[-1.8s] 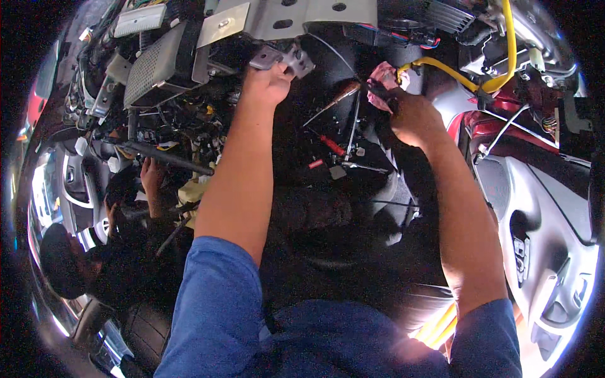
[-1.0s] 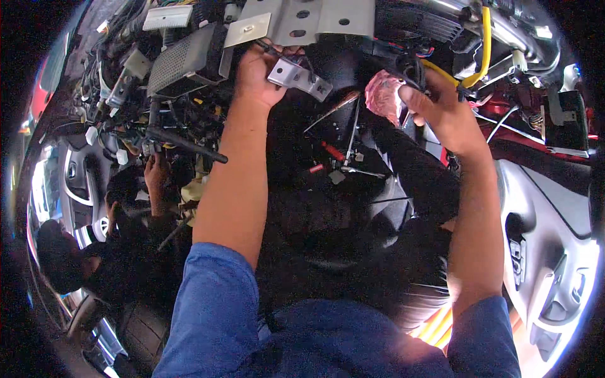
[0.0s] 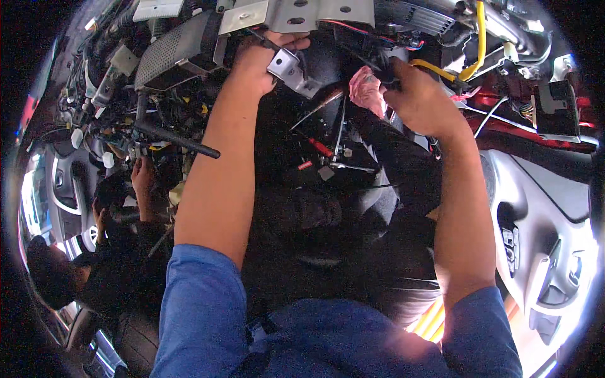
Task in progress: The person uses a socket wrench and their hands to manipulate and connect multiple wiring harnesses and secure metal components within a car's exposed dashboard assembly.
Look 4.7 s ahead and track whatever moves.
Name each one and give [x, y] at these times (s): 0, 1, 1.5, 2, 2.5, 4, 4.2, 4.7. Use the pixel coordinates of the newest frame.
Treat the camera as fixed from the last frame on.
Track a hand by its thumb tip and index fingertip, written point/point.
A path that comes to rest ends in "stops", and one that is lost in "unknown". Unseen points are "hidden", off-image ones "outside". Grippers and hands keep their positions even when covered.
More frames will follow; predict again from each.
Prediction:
black corded work lamp: [381, 64] [376, 50] [377, 48] [363, 47] [348, 46] hidden hidden hidden
yellow cable with black clip: [459, 82] [459, 82] [459, 82] [459, 82] [459, 82] [472, 61] [532, 80] [516, 114]
small bent silver bracket: [294, 75] [322, 70] [317, 78] [315, 83] [318, 69] [279, 64] stops
left hand: [290, 18]/[299, 19] [313, 20]/[326, 20] [320, 29]/[331, 30] [327, 39]/[340, 37] [317, 30]/[316, 27] [489, 76]/[477, 60] [556, 100]/[544, 101] [517, 130]/[520, 133]
right hand: [387, 83]/[393, 57] [377, 74]/[388, 49] [382, 63]/[381, 28] [367, 38]/[363, 30] [359, 76]/[361, 64] [449, 67]/[447, 57] [528, 82]/[511, 72] [481, 58]/[462, 46]

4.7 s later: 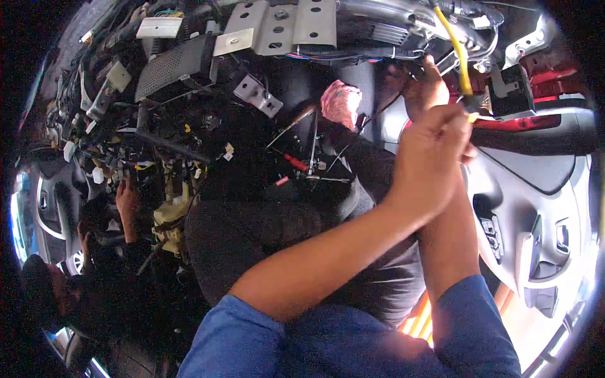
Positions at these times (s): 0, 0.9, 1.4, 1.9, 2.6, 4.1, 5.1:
black corded work lamp: hidden [401, 69] [395, 64] [402, 78] [379, 85] [421, 138] [512, 174]
yellow cable with black clip: [470, 102] [433, 92] stops
left hand: [473, 116]/[478, 119] [299, 51]/[307, 54] [303, 49]/[311, 54] [309, 69]/[316, 70] [318, 158]/[313, 149] [382, 107]/[393, 116] [396, 85]/[385, 79]
right hand: [441, 61]/[422, 53] [413, 50]/[413, 47] [395, 49]/[407, 46] [408, 69]/[404, 59] [392, 63]/[379, 70] [419, 137]/[417, 127] [518, 165]/[516, 160]

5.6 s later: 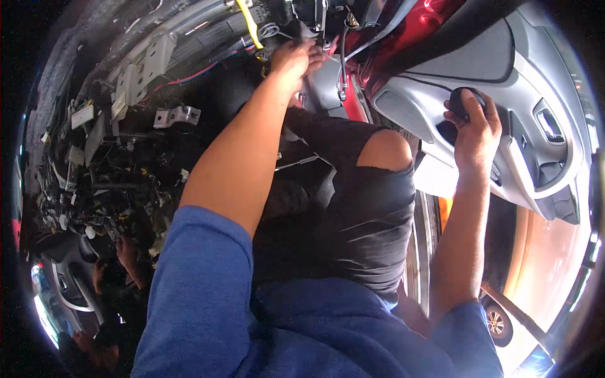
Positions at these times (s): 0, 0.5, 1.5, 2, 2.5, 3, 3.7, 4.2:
black corded work lamp: [463, 102] [538, 90] hidden hidden hidden hidden hidden hidden
left hand: [310, 35]/[316, 41] [326, 19]/[338, 26] [391, 59]/[370, 33] [413, 50]/[382, 14] [462, 22]/outside [455, 49]/[436, 4] [450, 42]/outside [462, 46]/outside
right hand: [470, 91]/[464, 88] [548, 88]/[540, 73] unknown

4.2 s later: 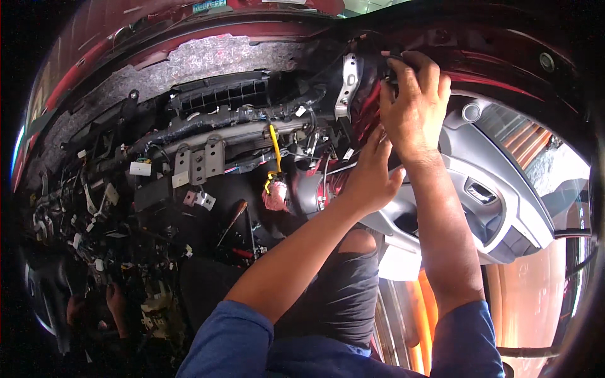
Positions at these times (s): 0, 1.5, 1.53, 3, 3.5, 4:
left hand: [401, 165]/[390, 126] [323, 251]/[329, 228] [310, 256]/[316, 236] [256, 279]/[254, 267] [258, 277]/[257, 267] [216, 193]/[222, 194]
right hand: [390, 83]/[395, 59] [344, 250]/[347, 236] [343, 246]/[347, 232] [340, 156]/[357, 147] [309, 176]/[309, 172] [290, 151]/[292, 148]

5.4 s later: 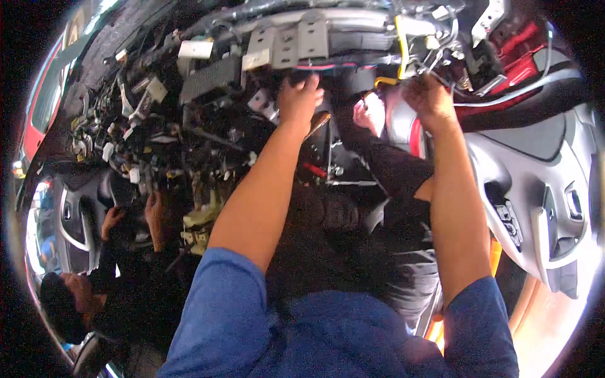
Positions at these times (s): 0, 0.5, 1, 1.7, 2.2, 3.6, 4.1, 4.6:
left hand: [312, 78]/[290, 79] [313, 181]/[309, 168] [314, 181]/[312, 169] [317, 190]/[327, 170] [257, 8]/[251, 15] [229, 44]/[236, 46] [251, 12]/[249, 28] outside/[264, 5]
right hand: [414, 72]/[407, 74] [416, 64]/[418, 61] [388, 2]/outside outside outside [387, 9]/[387, 5] [392, 10]/[388, 10] outside

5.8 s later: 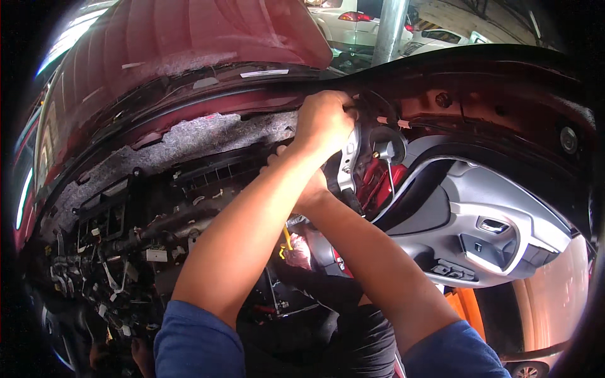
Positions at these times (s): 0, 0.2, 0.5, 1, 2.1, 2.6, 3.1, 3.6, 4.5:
left hand: [355, 110]/[351, 104] [358, 110]/[354, 100] [361, 121]/[356, 113] [362, 140]/[360, 126] [164, 330]/[155, 316] [108, 233]/[110, 225] [92, 258]/[91, 255] [94, 242]/[96, 242] [63, 321]/[72, 316]
right hand: [265, 189]/[271, 173] [265, 183]/[271, 175] [267, 189]/[273, 177] [276, 178]/[280, 163] [294, 161]/[294, 160] [280, 170]/[284, 162] [280, 172]/[283, 164] [282, 170]/[288, 165] [282, 167]/[286, 162]

